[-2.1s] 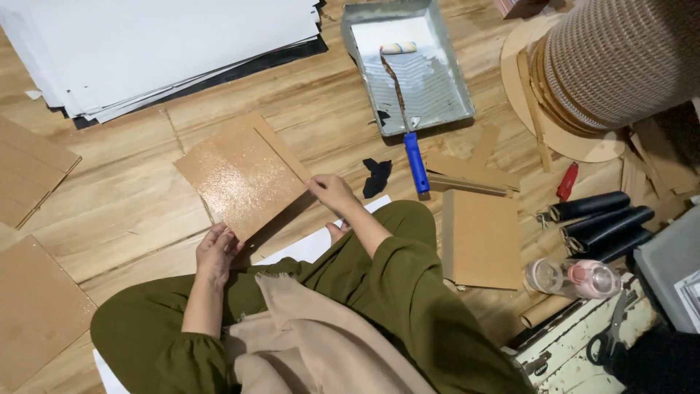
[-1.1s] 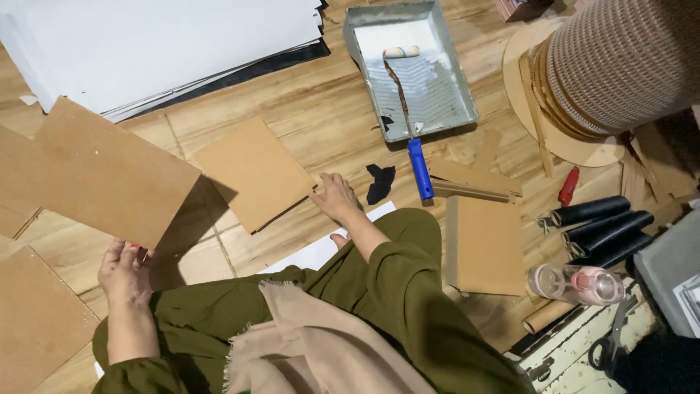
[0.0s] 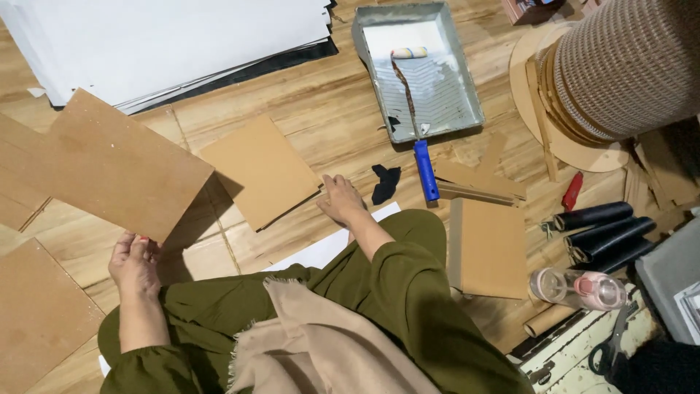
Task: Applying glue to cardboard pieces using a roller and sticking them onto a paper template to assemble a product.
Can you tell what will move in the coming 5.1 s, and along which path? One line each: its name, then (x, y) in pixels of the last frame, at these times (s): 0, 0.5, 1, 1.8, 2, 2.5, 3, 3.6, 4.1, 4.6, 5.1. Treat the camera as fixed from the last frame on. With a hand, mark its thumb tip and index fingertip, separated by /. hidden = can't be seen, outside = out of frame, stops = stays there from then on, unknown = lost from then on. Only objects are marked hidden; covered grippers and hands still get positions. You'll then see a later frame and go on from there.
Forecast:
glue-coated brown cardboard panel: (116, 166) (117, 165) (120, 162) (126, 169) (127, 171) (126, 174) (119, 176) (99, 171) (104, 178) (44, 201) outside
left hand: (140, 240)/(132, 230) (140, 240)/(134, 228) (144, 232)/(138, 220) (137, 227)/(130, 221) (140, 228)/(132, 221) (136, 232)/(131, 226) (144, 236)/(135, 227) (136, 245)/(122, 235) (140, 254)/(128, 241) (89, 285)/(70, 272) outside
right hand: (321, 203)/(326, 175) (324, 205)/(327, 176) (339, 212)/(335, 186) (349, 233)/(340, 200) (350, 234)/(341, 201) (343, 226)/(338, 201) (342, 225)/(340, 202) (328, 205)/(336, 193) (324, 207)/(333, 187) (314, 206)/(323, 186) (322, 201)/(324, 183)

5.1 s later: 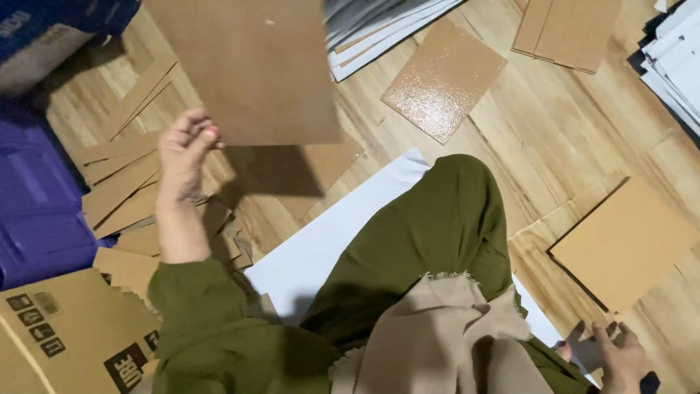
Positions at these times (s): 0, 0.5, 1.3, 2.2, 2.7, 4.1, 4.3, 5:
glue-coated brown cardboard panel: (252, 68) (165, 120) hidden hidden hidden hidden hidden hidden
paint roller with blue handle: hidden hidden outside outside outside outside (630, 353) (649, 337)
left hand: (213, 132)/(207, 112) (160, 176)/(161, 164) (276, 109)/(272, 106) (557, 270)/(585, 243) (557, 261)/(572, 240) (573, 267)/(578, 259) stops
right hand: (597, 328)/(620, 328) (601, 328)/(626, 331) outside outside outside outside outside outside/(673, 393)

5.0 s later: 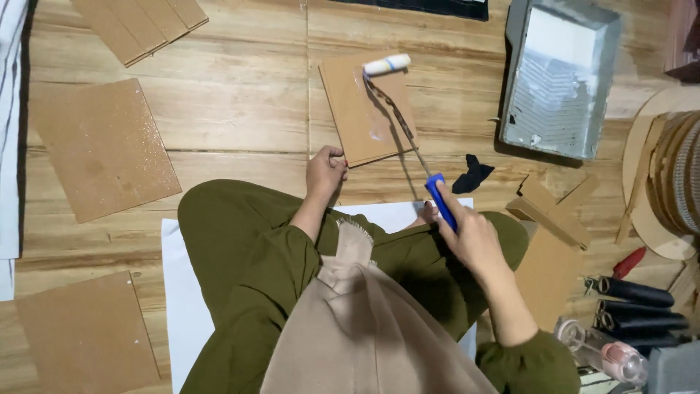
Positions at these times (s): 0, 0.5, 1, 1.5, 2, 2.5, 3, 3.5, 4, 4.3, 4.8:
paint roller with blue handle: (416, 149) (414, 142) (417, 184) (407, 195) (378, 141) (413, 230) (410, 229) (407, 238) (431, 207) (431, 237) (442, 240)
left hand: (343, 165)/(341, 156) (343, 167)/(342, 156) (343, 164)/(340, 156) (343, 164)/(341, 155) (342, 165)/(340, 157) (298, 147)/(301, 137) stops
right hand: (440, 222)/(438, 184) (433, 212)/(433, 177) (448, 264)/(443, 226) (443, 272)/(435, 234) (406, 214)/(398, 175) (457, 316)/(449, 273) (452, 311)/(447, 269) (453, 325)/(443, 282) (470, 299)/(467, 254) (470, 329)/(466, 281) (478, 339)/(481, 290)

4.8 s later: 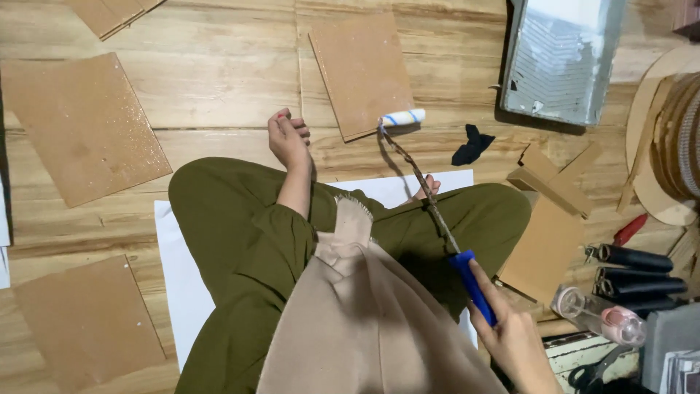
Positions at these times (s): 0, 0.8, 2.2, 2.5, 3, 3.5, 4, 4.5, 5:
glue-coated brown cardboard panel: (362, 76) (362, 76) (355, 64) (361, 62) (358, 67) (356, 68) (384, 18) (635, 202) (546, 231)
stack of brown cardboard panels: (361, 79) (361, 79) (372, 58) (395, 54) (450, 51) (461, 51) (484, 57) stops
paint roller with blue handle: (437, 216) (412, 126) (526, 107) stops
left hand: (282, 120)/(288, 110) (326, 134)/(330, 129) (334, 134)/(324, 128) (326, 128)/(325, 124) (315, 127)/(314, 123) (317, 130)/(315, 125) (329, 124)/(328, 114) (323, 125)/(326, 118) (326, 127)/(331, 123)
right hand: (474, 312)/(477, 264) (440, 202)/(438, 161) (405, 106)/(404, 102) (411, 105)/(408, 105) (411, 109)/(409, 107) (409, 110)/(405, 104) (451, 95)/(451, 82) (616, 278)/(622, 269) (548, 293)/(548, 282)

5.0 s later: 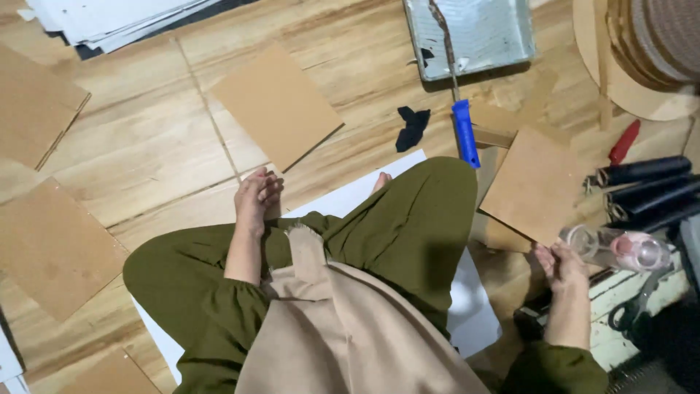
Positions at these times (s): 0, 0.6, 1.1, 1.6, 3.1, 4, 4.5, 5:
glue-coated brown cardboard panel: (534, 186) (519, 189) stops
stack of brown cardboard panels: (277, 107) (277, 107) (277, 107) (277, 107) (244, 120) (241, 127) (248, 138) (262, 141)
paint roller with blue handle: (454, 79) (454, 79) (456, 71) (437, 85) stops
left hand: (257, 178)/(264, 170) (262, 181)/(269, 175) (268, 181)/(271, 175) (274, 182)/(273, 173) (258, 178)/(249, 167) (250, 171)/(244, 164) (253, 175)/(230, 161) (251, 181)/(245, 174)
right hand: (556, 250)/(553, 239) (550, 218)/(560, 211) (449, 122)/(472, 106) (383, 116)/(396, 94) (317, 147)/(316, 122) (318, 146)/(317, 127) (332, 141)/(331, 118) (318, 150)/(327, 136)

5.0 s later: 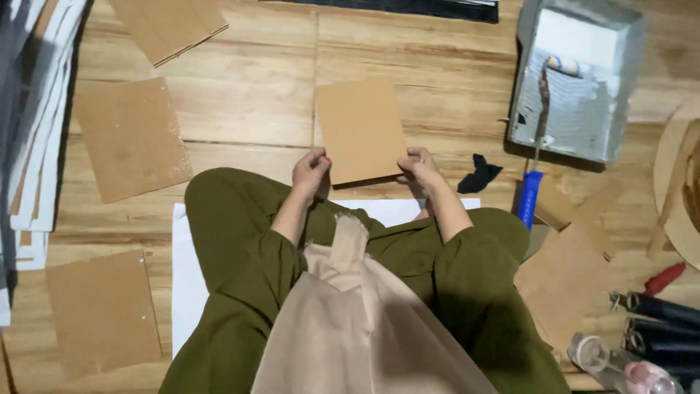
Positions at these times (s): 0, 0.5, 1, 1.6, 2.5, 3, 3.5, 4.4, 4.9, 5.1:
stack of brown cardboard panels: (362, 130) (362, 130) (503, 107) (663, 198) (599, 208) stops
white paper template sheet: outside outside outside outside outside outside outside (410, 103) (399, 123) (412, 126)
left hand: (330, 160)/(325, 151) (319, 157)/(317, 145) (325, 151)/(328, 141) (323, 153)/(327, 148) (329, 26)/(325, 20) (382, 7)/outside (384, 14)/outside (369, 172)/(367, 164) (325, 169)/(313, 143) (327, 165)/(311, 141)
right hand: (399, 159)/(410, 150) (397, 161)/(401, 143) (544, 178)/(546, 154) (660, 246)/(664, 240) (481, 164)/(481, 159) (375, 166)/(373, 152) (374, 165)/(372, 151) (404, 160)/(421, 146) (404, 165)/(421, 144) (408, 160)/(426, 139)

